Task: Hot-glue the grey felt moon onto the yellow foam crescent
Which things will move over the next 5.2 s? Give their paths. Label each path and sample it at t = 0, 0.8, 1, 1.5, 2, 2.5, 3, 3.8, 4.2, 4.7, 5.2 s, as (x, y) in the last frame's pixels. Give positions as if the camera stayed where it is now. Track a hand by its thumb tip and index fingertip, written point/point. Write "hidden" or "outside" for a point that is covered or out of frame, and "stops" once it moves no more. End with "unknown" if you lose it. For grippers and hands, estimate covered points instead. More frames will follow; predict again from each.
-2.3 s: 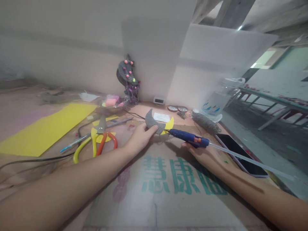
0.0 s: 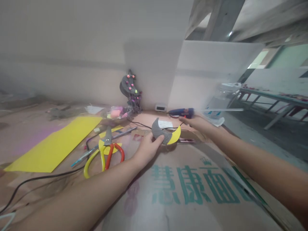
blue hot glue gun: (183, 112) (170, 117) stops
grey yarn skein: (209, 127) (209, 127) (209, 127) (209, 127) (209, 127) (209, 127) (206, 123) (204, 124) (201, 125) (200, 131) (206, 126)
left hand: (165, 135)/(165, 137) (165, 135)/(165, 138) (165, 135)/(163, 140) (167, 135)/(161, 142) stops
right hand: (179, 117)/(179, 115) (169, 122)/(172, 123) (177, 120)/(177, 116) unknown

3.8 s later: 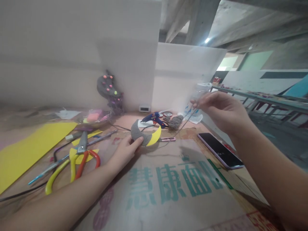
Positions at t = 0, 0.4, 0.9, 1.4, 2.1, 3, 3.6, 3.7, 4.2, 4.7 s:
grey yarn skein: (176, 122) (178, 123) (181, 129) (186, 124) (181, 123) stops
right hand: (200, 106)/(203, 106) (190, 133)/(185, 134) (187, 129)/(179, 124) (193, 120)/(190, 115) (184, 125)/(182, 128) (189, 117)/(185, 118) (162, 135)/(161, 139) (164, 134)/(161, 138) (168, 134)/(164, 133) (186, 127)/(184, 116)

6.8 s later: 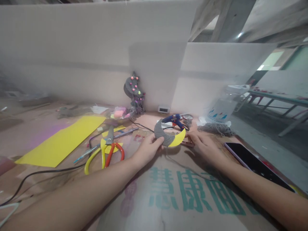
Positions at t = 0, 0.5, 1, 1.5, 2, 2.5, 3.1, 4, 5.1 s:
grey and yellow crescent moon: (169, 140) (172, 142) (172, 141) (172, 141) (168, 139) (167, 138) (167, 138) (163, 134) (162, 135)
blue hot glue gun: (173, 119) (173, 119) (173, 119) (173, 119) (173, 119) (173, 119) (174, 118) (200, 139) hidden
left hand: (165, 138)/(163, 143) (169, 143)/(170, 146) (168, 140)/(168, 147) (169, 141)/(168, 145) (167, 139)/(165, 143) (165, 139)/(166, 140) (165, 139)/(166, 139) (160, 133)/(157, 140) (162, 135)/(159, 142)
right hand: (188, 135)/(182, 138) (184, 141)/(187, 147) (182, 142)/(185, 148) (182, 142)/(186, 149) (190, 134)/(191, 144) (186, 126)/(186, 121) (172, 125)/(173, 125) (193, 143)/(188, 145) unknown

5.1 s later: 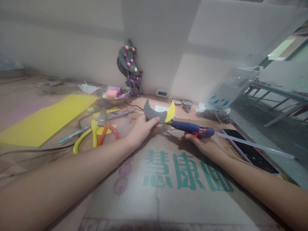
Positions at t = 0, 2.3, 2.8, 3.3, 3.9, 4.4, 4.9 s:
grey and yellow crescent moon: (160, 117) (162, 118) (163, 119) (164, 120) (164, 121) (163, 118) (165, 122)
blue hot glue gun: hidden (195, 126) (195, 126) (196, 125) (197, 125) (199, 125) (198, 102)

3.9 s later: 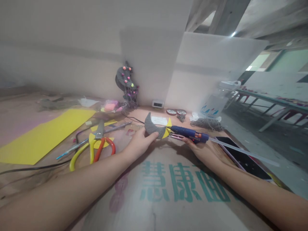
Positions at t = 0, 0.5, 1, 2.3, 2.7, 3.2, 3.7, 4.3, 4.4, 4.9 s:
grey and yellow crescent moon: (159, 132) (158, 129) (160, 132) (161, 131) (163, 135) (164, 137) (165, 140) (162, 144) (162, 144) (163, 148)
blue hot glue gun: (190, 134) (191, 135) (189, 113) (170, 116) stops
left hand: (159, 133)/(157, 133) (157, 131)/(154, 136) (158, 133)/(156, 136) (158, 134)/(158, 129) (165, 144)/(160, 133) (167, 144)/(159, 137) (168, 149)/(162, 139) (157, 135)/(160, 131) (157, 135)/(160, 131) (159, 137)/(162, 135)
right hand: (182, 137)/(188, 144) (186, 138)/(188, 143) (184, 118)/(183, 121) (166, 150)/(162, 151) (172, 145)/(167, 146) (180, 134)/(175, 134) (176, 138)/(171, 138) (173, 144)/(172, 146) stops

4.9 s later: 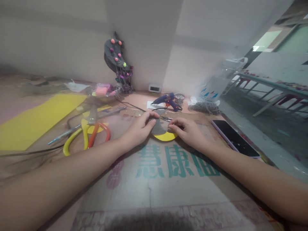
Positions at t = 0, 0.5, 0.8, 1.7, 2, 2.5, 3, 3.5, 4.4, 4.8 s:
grey and yellow crescent moon: (159, 132) (160, 129) (157, 117) (163, 121) (163, 118) (162, 120) (166, 122) (164, 120) (156, 125) (155, 125)
left hand: (155, 120)/(159, 118) (155, 119)/(157, 116) (150, 111)/(149, 110) (162, 126)/(159, 117) (161, 124)/(158, 108) (158, 117)/(159, 117) (161, 123)/(163, 121) (160, 120)/(161, 119) (157, 116)/(159, 116) (156, 115)/(156, 120)
right hand: (170, 126)/(169, 128) (173, 120)/(173, 120) (175, 117)/(176, 128) (172, 119)/(177, 131) (174, 117)/(177, 129) (172, 118)/(176, 129) (169, 121)/(175, 131) (170, 120)/(173, 128) (168, 130)/(163, 130) (171, 124)/(168, 125)

